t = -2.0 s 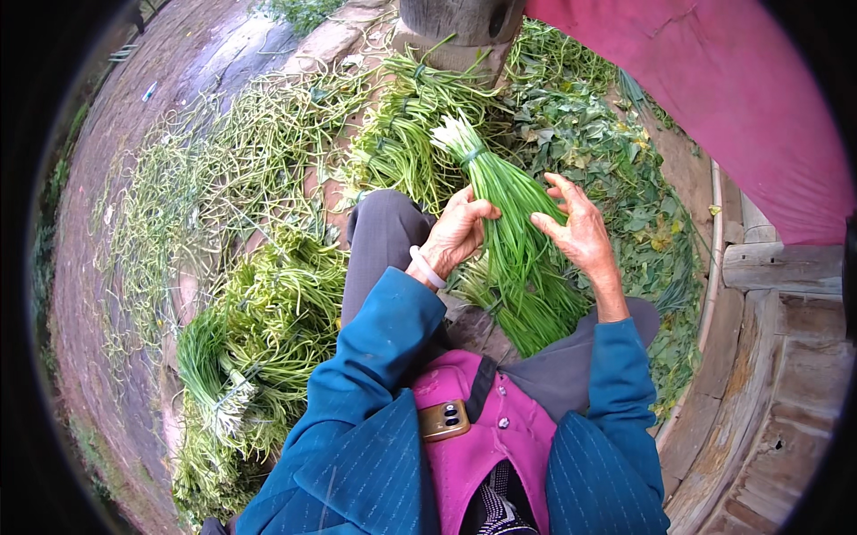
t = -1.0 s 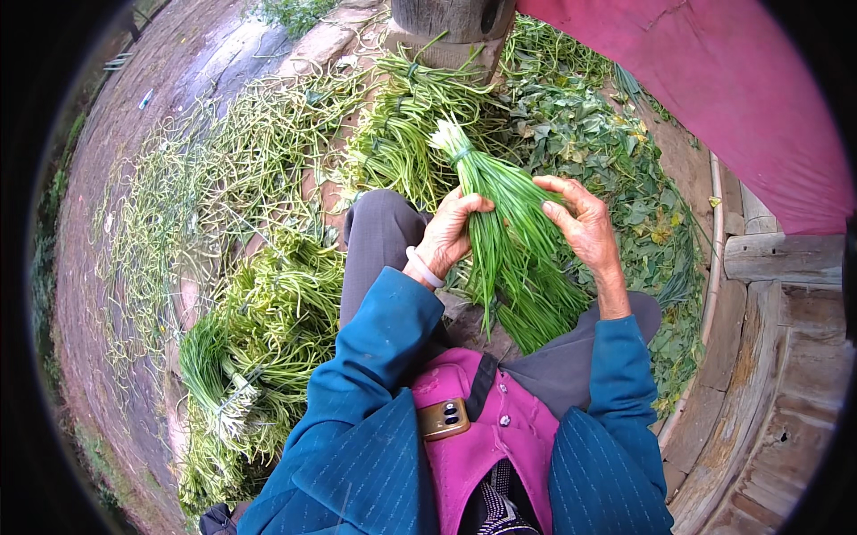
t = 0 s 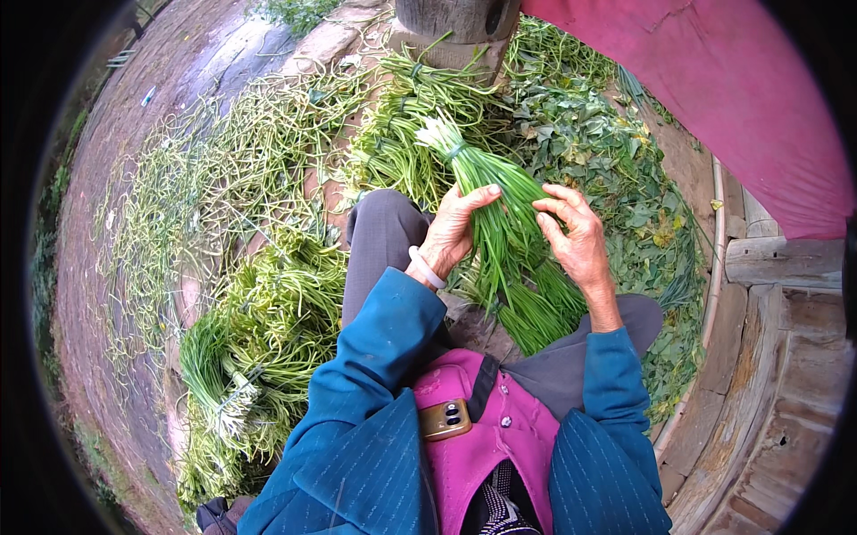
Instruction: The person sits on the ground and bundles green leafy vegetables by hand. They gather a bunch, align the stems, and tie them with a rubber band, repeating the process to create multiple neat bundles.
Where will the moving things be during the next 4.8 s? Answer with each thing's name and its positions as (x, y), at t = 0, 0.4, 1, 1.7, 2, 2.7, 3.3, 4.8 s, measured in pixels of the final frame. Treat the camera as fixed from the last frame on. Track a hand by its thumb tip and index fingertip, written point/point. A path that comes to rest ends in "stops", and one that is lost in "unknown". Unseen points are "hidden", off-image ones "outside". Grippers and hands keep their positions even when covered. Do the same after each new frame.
tied bundle of green chives with white stems: (493, 203) (493, 204) (494, 205) (494, 207) (504, 201) (498, 196) (497, 189) (507, 186)
left hand: (495, 188)/(496, 175) (496, 197)/(493, 177) (499, 198)/(501, 180) (483, 192)/(494, 180) (500, 202)/(510, 182) (497, 211)/(515, 178) (483, 188)/(501, 178) (490, 204)/(477, 208)
right hand: (542, 219)/(541, 206) (531, 221)/(532, 210) (525, 219)/(530, 206) (697, 204)/(664, 233) (631, 199)/(632, 189) (543, 211)/(545, 194) (511, 216)/(515, 207) (525, 211)/(530, 207)

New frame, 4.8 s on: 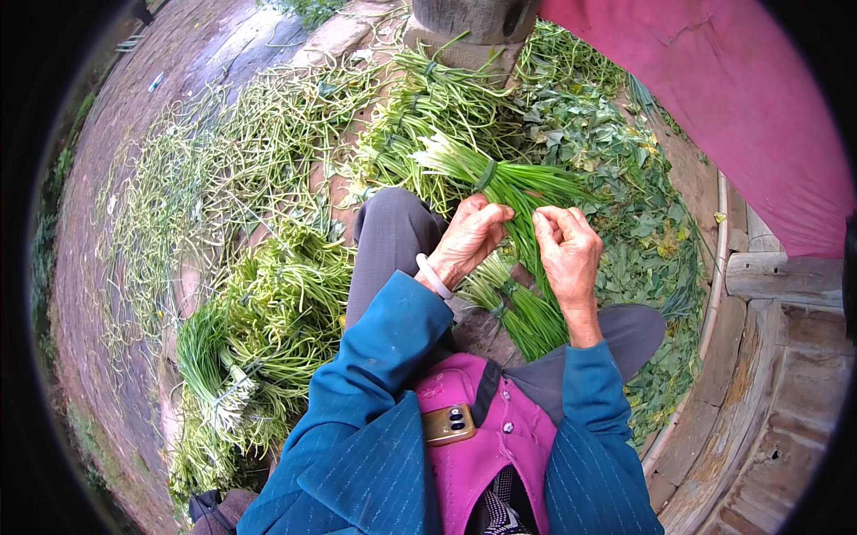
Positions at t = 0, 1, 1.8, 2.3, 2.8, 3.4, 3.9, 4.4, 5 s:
tied bundle of green chives with white stems: (520, 191) (516, 196) (529, 212) (520, 209) (518, 212) (527, 213) (535, 210) (524, 210) (520, 232)
left hand: (501, 209)/(488, 212) (506, 200)/(494, 209) (509, 218)/(494, 220) (513, 215)/(519, 214) (519, 223)/(511, 232) (518, 214)/(528, 206) (523, 206)/(532, 200) (502, 219)/(505, 211) (509, 223)/(516, 214)
right hand: (537, 218)/(542, 214) (550, 221)/(549, 225) (607, 205)/(609, 198) (534, 217)/(533, 206) (528, 215)/(532, 207) (571, 207)/(570, 207) (656, 224)/(665, 212) (551, 237)/(558, 218) (566, 216)/(562, 210)

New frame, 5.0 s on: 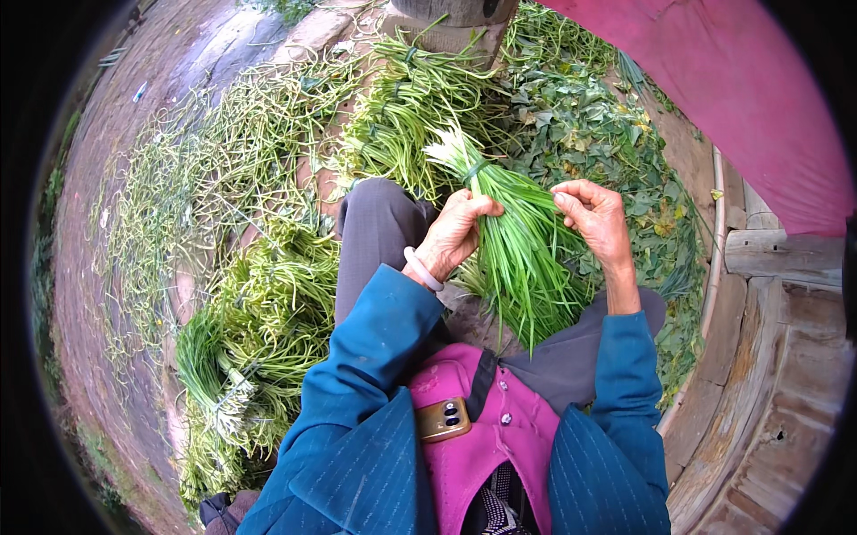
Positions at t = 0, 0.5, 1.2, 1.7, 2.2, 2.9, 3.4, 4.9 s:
tied bundle of green chives with white stems: (510, 217) (510, 211) (498, 192) (507, 212) (517, 222) (510, 226) (503, 204) (573, 207)
left hand: (498, 207)/(505, 198) (494, 204)/(500, 192) (473, 185)/(479, 173) (496, 188)/(504, 181) (503, 213)/(510, 198) (507, 211)/(508, 188) (493, 197)/(495, 184) (583, 239)/(616, 197)
right hand: (557, 197)/(553, 191) (569, 206)/(570, 189) (614, 218)/(619, 213) (543, 203)/(553, 174) (558, 207)/(549, 205) (547, 227)/(544, 207) (662, 213)/(671, 201) (627, 208)/(601, 182)

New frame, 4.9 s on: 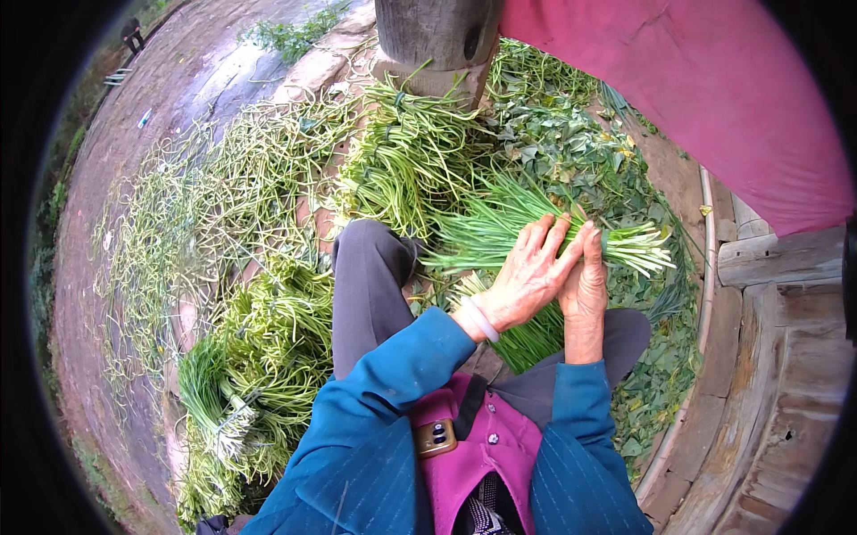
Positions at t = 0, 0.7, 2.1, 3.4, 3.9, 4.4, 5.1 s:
tied bundle of green chives with white stems: (549, 237) (592, 243) hidden (573, 256) (590, 249) (603, 245) (631, 250)
left hand: (559, 266)/(587, 223) (475, 243)/(471, 238) (526, 243)/(524, 233) (514, 217)/(516, 214) (421, 158)/(412, 141) (472, 223)/(475, 221) (458, 260)/(456, 255)
right hand: (599, 233)/(576, 211) (645, 260)/(622, 221) unknown

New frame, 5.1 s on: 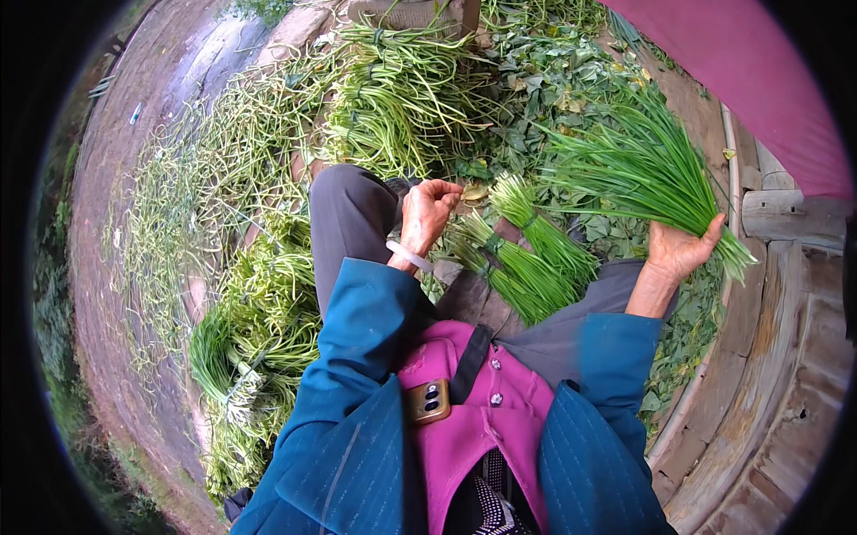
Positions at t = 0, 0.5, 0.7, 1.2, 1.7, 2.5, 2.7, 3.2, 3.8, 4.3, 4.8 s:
tied bundle of green chives with white stems: (653, 185) (578, 230) (548, 273) (517, 235) (214, 197) (263, 300) (255, 306) stops
tied bundle of green chives with pale green stems: (552, 243) (552, 243) (552, 243) (552, 243) (552, 243) (552, 243) (552, 243) (552, 243) (532, 225) (633, 123) (613, 139)
left hand: (457, 197)/(456, 191) (465, 207)/(463, 178) (498, 284)/(516, 247) (498, 228)/(513, 204) (245, 166)/(254, 123) (269, 301)/(281, 293) (261, 281)/(267, 276) (411, 144)/(437, 135) (465, 200)/(473, 201) (481, 195)/(488, 199) (567, 198)/(556, 174)
right hand: (724, 219)/(701, 180) (594, 279)/(567, 234) (551, 304)/(541, 269) (508, 236)/(504, 208) (470, 142)/(431, 72) (471, 182)/(457, 162) (500, 188)/(492, 167) (566, 199)/(568, 179) (535, 239)/(551, 213) (677, 166)/(670, 140) (647, 171)/(626, 147)

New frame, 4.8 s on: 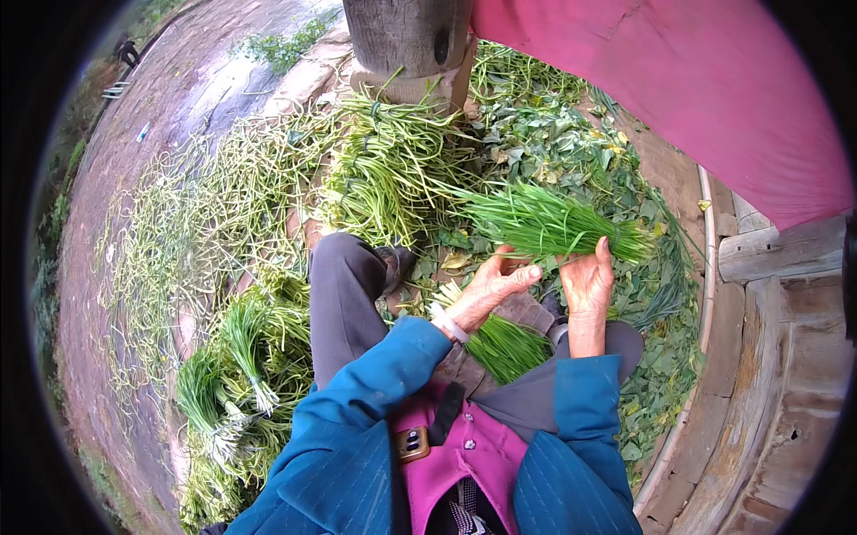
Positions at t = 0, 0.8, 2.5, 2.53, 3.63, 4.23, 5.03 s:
tied bundle of green chives with pale green stems: (560, 227) (542, 237) (558, 246) (558, 246) (558, 242) (574, 235) (579, 241)
left hand: (533, 271)/(526, 248) (485, 243)/(468, 207) (500, 257)/(492, 240) (499, 254)/(490, 237) (478, 240)/(479, 229) (464, 209)/(452, 192) (527, 254)/(517, 245)
right hand: (608, 241)/(590, 219) (607, 239)/(577, 226) (619, 245)/(590, 226) (619, 245)/(589, 226) (626, 245)/(596, 226) (646, 251)/(626, 231) (643, 257)/(617, 226)

